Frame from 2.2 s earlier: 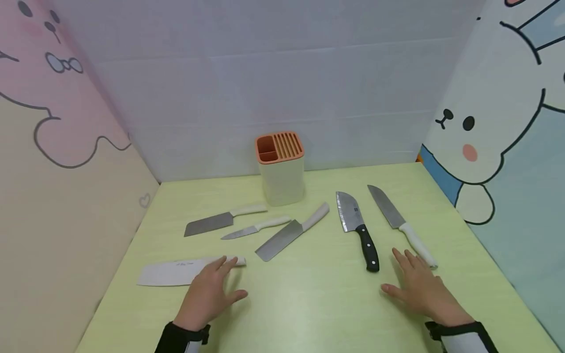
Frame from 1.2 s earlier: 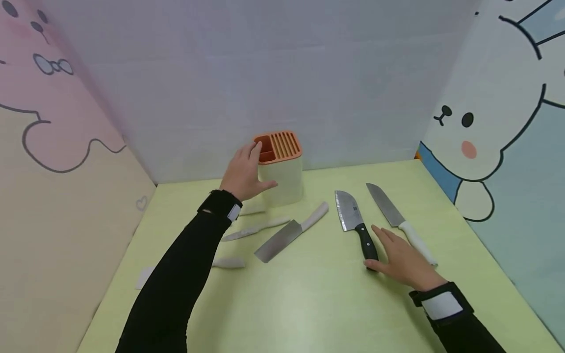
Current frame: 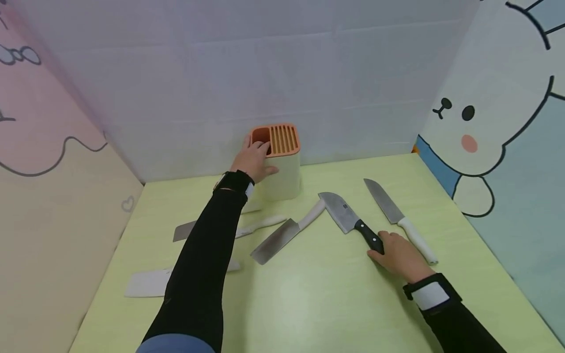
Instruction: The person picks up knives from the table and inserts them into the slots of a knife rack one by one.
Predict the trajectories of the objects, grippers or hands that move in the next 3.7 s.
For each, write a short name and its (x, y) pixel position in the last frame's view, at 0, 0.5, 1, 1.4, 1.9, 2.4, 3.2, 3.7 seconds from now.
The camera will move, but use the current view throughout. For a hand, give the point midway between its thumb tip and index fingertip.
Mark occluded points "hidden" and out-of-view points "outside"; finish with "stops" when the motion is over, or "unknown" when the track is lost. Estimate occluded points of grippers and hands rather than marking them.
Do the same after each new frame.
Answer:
black-handled knife: (355, 222) (361, 226) (362, 225) (360, 220) (373, 212) (375, 210) (382, 202) (400, 173)
cream knife rack with orange top: (276, 163) (284, 169) (287, 172) stops
left hand: (273, 156) (279, 162) (282, 165) stops
right hand: (374, 246) (381, 252) (380, 247) (380, 236) (399, 218) (405, 215) (411, 206) (436, 175)

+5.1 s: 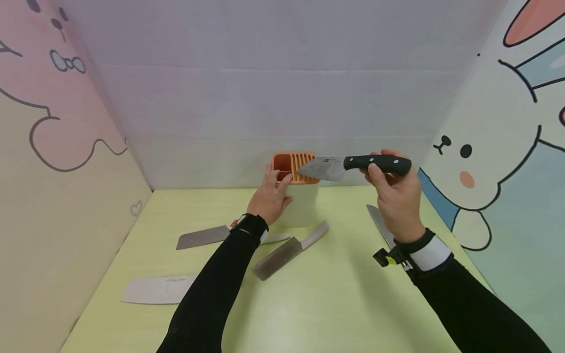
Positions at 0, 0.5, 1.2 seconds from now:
black-handled knife: (349, 165) (338, 158) (310, 153)
right hand: (375, 161) (357, 150) (313, 139)

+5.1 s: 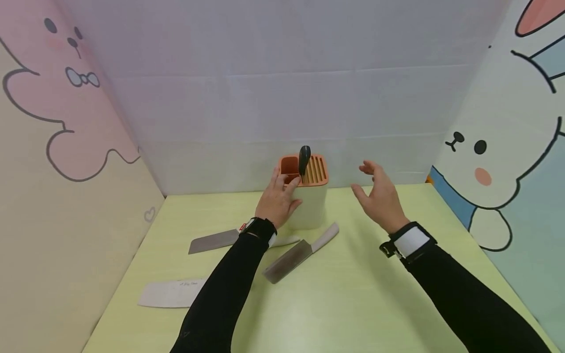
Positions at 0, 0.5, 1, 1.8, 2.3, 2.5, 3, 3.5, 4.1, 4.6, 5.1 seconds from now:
narrow white-handled cleaver: (303, 251) (303, 251) (303, 251) (317, 253) (332, 251) (338, 249) (349, 254) (352, 264) (358, 263) stops
left hand: (300, 190) (299, 190) (299, 190) (306, 199) (309, 196) (310, 197) (309, 197) (307, 197) (310, 195) stops
right hand: (358, 173) (337, 217) (311, 244) (324, 257) (340, 255) (346, 253) (360, 259) (369, 271) (371, 284) (373, 292) (371, 288)

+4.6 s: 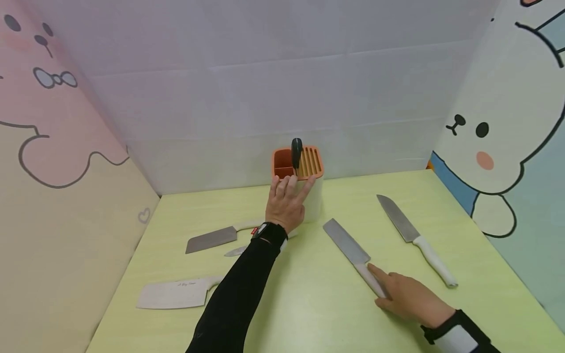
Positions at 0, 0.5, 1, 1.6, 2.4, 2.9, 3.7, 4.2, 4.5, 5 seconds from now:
narrow white-handled cleaver: (358, 258) (356, 256) (351, 242) (355, 226) (359, 217) (363, 215) (409, 183) (426, 168) (429, 177) (416, 163)
right hand: (371, 286) (369, 281) (366, 264) (375, 240) (376, 224) (381, 220) (443, 183) (464, 156) (455, 156) (426, 155)

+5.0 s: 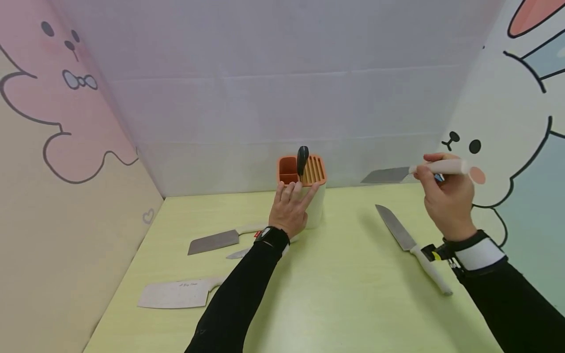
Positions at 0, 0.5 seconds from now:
narrow white-handled cleaver: (413, 172) (392, 129)
right hand: (423, 165) (398, 123)

